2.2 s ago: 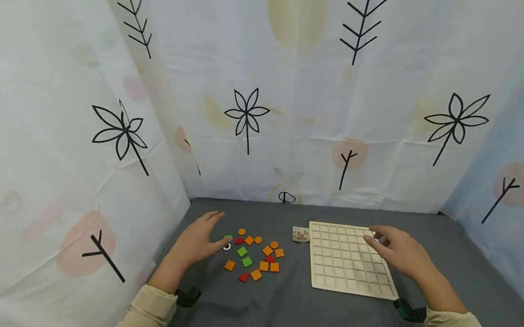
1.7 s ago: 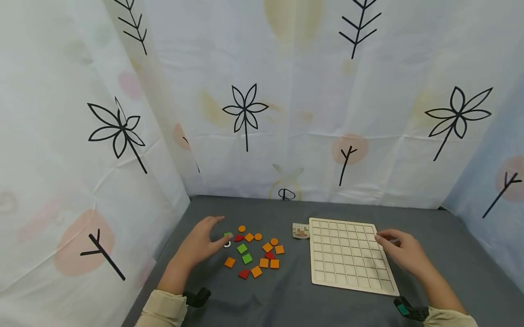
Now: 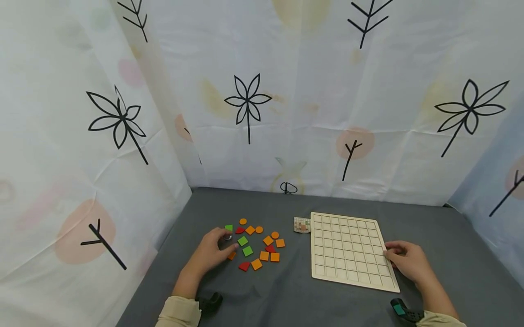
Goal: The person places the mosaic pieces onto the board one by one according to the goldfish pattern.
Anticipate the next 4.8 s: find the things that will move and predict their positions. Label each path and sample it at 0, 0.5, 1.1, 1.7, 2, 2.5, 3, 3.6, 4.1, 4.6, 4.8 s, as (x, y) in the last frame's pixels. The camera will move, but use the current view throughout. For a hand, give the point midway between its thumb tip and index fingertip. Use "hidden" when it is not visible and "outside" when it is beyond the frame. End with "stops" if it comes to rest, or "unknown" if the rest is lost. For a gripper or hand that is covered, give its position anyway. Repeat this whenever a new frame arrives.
orange round mosaic piece: (243, 221) (243, 221) (243, 221) (243, 221) (243, 221) (245, 219) (266, 217) (298, 223) (316, 229) stops
left hand: (234, 242) (236, 243) (239, 225) (243, 221) (243, 223) (245, 222) (267, 220) (300, 226) (318, 231) stops

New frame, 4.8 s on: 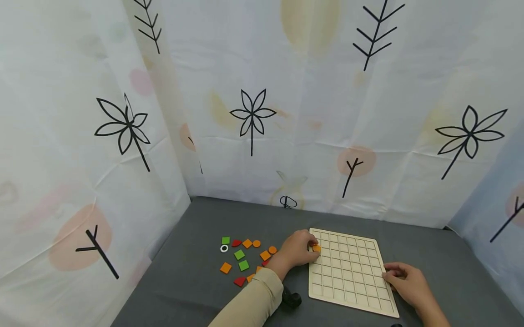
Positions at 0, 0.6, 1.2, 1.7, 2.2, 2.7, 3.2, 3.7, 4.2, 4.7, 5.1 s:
left hand: (319, 250) (310, 244) (318, 251) (313, 247) (269, 233) (248, 238) (255, 243) (255, 246) (256, 246) (256, 245) (264, 241)

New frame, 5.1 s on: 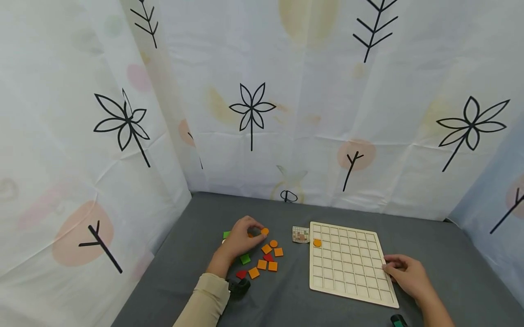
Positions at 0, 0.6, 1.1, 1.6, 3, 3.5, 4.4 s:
orange round mosaic piece: (264, 232) (304, 242) (316, 251) (316, 252) (317, 259) stops
left hand: (265, 234) (304, 245) (317, 254) (317, 254) (317, 262) (318, 262) (277, 241)

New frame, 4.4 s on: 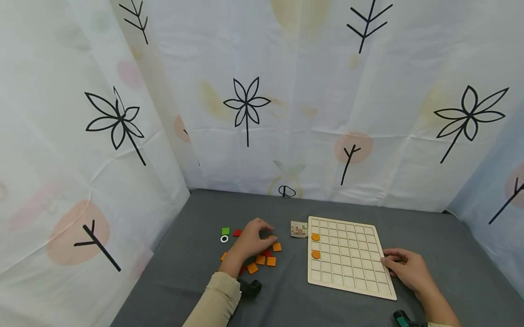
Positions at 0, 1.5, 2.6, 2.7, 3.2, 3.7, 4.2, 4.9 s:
orange round mosaic piece: hidden (275, 237) (326, 264) stops
left hand: (275, 236) (277, 240) (328, 267) (328, 268) (327, 266) (327, 267) (326, 265) (286, 241)

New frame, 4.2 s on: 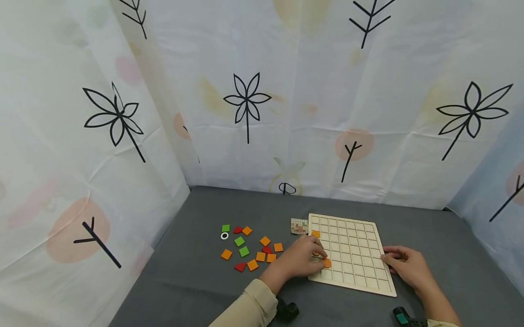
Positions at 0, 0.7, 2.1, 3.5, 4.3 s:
red quarter-circle mosaic piece: (237, 230) (237, 230) (238, 228) (292, 244) (333, 257)
left hand: (326, 263) (286, 238) (235, 232) (292, 247) (332, 260)

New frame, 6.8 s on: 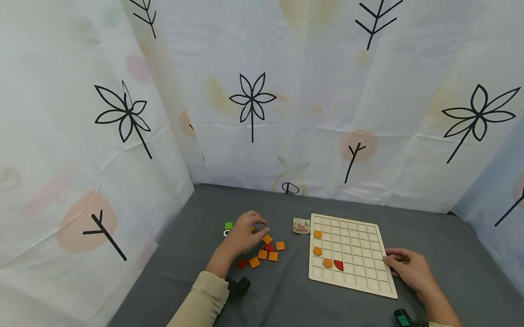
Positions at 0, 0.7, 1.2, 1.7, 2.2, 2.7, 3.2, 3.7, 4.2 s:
white and black eye mosaic piece: (226, 233) (227, 233) (226, 233) (228, 232) (263, 228) (318, 245) (339, 254) stops
left hand: (268, 230) (223, 232) (226, 236) (228, 235) (264, 233) (319, 249) (341, 257) stops

